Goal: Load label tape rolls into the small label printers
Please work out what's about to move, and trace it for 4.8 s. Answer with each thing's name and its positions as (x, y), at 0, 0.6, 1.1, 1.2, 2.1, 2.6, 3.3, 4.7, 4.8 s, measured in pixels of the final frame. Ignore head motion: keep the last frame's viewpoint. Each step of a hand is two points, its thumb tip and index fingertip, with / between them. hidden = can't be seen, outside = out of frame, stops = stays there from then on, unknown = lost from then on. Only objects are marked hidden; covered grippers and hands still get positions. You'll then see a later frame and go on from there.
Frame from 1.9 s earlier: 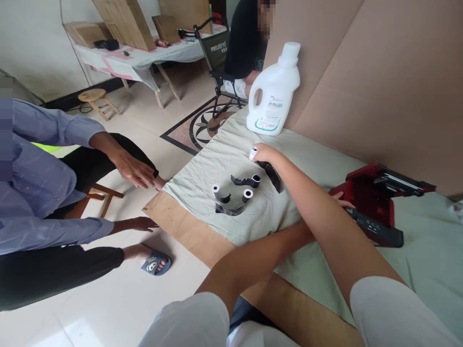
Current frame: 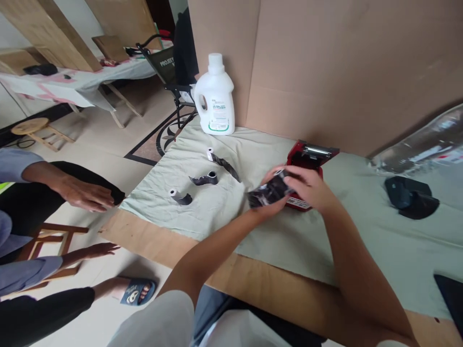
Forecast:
black label tape roll with white core: (273, 189) (297, 182) (302, 183) (302, 182) (312, 192) stops
right hand: (281, 178)/(272, 176) (302, 176)/(293, 175) (317, 170)/(311, 175) (338, 161)/(332, 163) (322, 185)/(322, 168) (320, 186)/(319, 168) (324, 185)/(320, 170) (326, 189)/(323, 186) (328, 190)/(324, 190)

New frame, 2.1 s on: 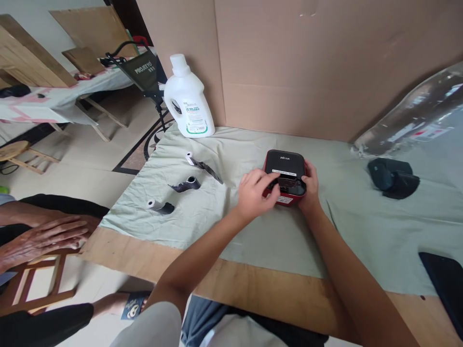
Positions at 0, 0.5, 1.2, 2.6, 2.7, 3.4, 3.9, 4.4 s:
white label roll with black tail: (195, 162) (195, 162) (195, 162) (195, 162) (195, 162) (194, 161) (176, 168) (176, 167)
left hand: (276, 184)/(278, 176) (263, 179)/(266, 183) (264, 180)/(268, 177) (263, 177)/(267, 173) (249, 168)/(254, 165) (185, 161)/(191, 154) (169, 173)/(173, 164) (172, 173)/(175, 162)
right hand: (301, 177)/(301, 159) (299, 178)/(298, 160) (303, 176)/(299, 161) (306, 180)/(303, 177) (307, 181)/(305, 181) (309, 177)/(303, 186) (298, 187)/(301, 182) (298, 186)/(302, 183)

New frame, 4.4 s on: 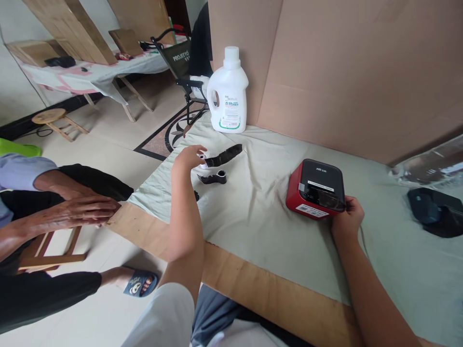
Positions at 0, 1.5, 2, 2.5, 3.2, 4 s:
red and black label printer: (316, 190) (317, 188) (232, 141) stops
small black label printer: (435, 210) (435, 210) (435, 210) (435, 210) (439, 212) (325, 185)
white label roll with black tail: (207, 159) (192, 162) stops
left hand: (202, 164)/(206, 153) (309, 177)/(305, 164) (224, 132)/(226, 123) (223, 126)/(223, 121) (262, 234)/(273, 216) (263, 235)/(271, 218)
right hand: (332, 202)/(337, 199) (311, 216)/(321, 195) unknown

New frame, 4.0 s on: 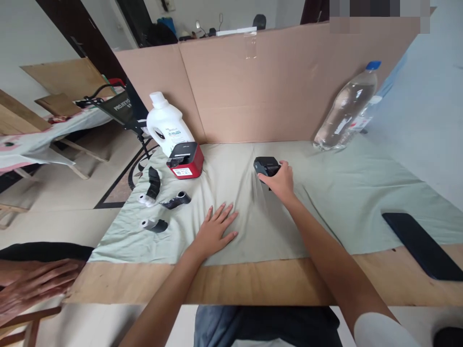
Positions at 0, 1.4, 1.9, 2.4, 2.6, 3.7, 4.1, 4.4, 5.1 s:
left hand: (235, 232)/(238, 214) (226, 220)/(232, 216) (247, 164)/(250, 150) (250, 169)/(249, 154) (244, 155)/(238, 136) (251, 171)/(253, 163) (250, 170)/(256, 166) (247, 172)/(255, 167) (251, 163)/(252, 158)
right hand: (260, 174)/(277, 162) (259, 167)/(276, 156) (272, 157)/(270, 152) (271, 157)/(266, 157) (272, 157)/(267, 157) (271, 157)/(267, 156) (271, 158)/(267, 156) (271, 158)/(272, 150) (271, 158)/(271, 150)

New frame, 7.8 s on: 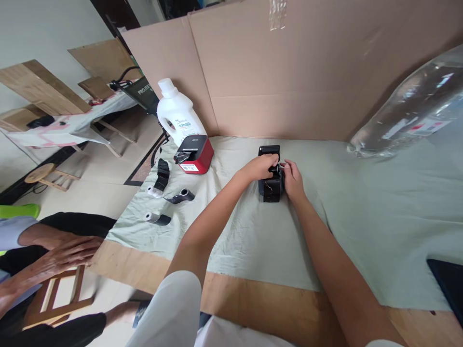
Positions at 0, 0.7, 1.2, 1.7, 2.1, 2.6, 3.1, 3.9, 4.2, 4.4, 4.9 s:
small black label printer: (270, 177) (277, 173) (278, 170) (277, 171) (276, 171) (277, 171) (275, 170) (277, 179) stops
white label roll with black tail: (158, 186) (158, 186) (158, 186) (158, 186) (158, 186) (147, 186) (153, 160) (279, 167) (283, 156) (292, 154) (279, 167)
black label tape roll with white core: (272, 173) (277, 171) (265, 157) (164, 229) (177, 220) stops
left hand: (269, 172)/(276, 169) (275, 172)/(281, 168) (266, 160)/(267, 153) (168, 230)/(163, 222) (180, 217)/(180, 211) (150, 195)/(145, 189) (161, 161)/(147, 152) (284, 161)/(279, 165) (289, 166)/(282, 155) (295, 180)/(294, 173) (290, 188)/(294, 187)
right hand: (285, 165)/(281, 160) (287, 169)/(285, 165) (289, 168)/(284, 166) (289, 168)/(285, 166) (290, 168)/(285, 166) (290, 167)/(285, 167) (289, 167)/(284, 166) (286, 169)/(279, 166) (291, 160)/(286, 153) (297, 157)/(294, 151) (284, 168)/(280, 163)

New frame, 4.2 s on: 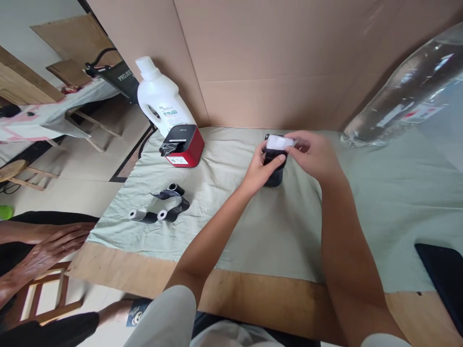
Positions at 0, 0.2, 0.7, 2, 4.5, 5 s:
small black label printer: (273, 170) (273, 170) (273, 170) (271, 161) (387, 170) (387, 165)
white label roll with black tail: (279, 146) (288, 144) (273, 157) (271, 167) (386, 190) (391, 185)
left hand: (285, 155)/(277, 144) (291, 170)/(290, 163) (285, 179)/(290, 177) (278, 187)/(270, 195) (377, 183)/(368, 160) (367, 179)/(359, 154)
right hand: (287, 148)/(282, 142) (292, 146)/(290, 140) (279, 159)/(274, 153) (277, 155)/(284, 142) (421, 156)/(396, 165) (432, 152)/(416, 147)

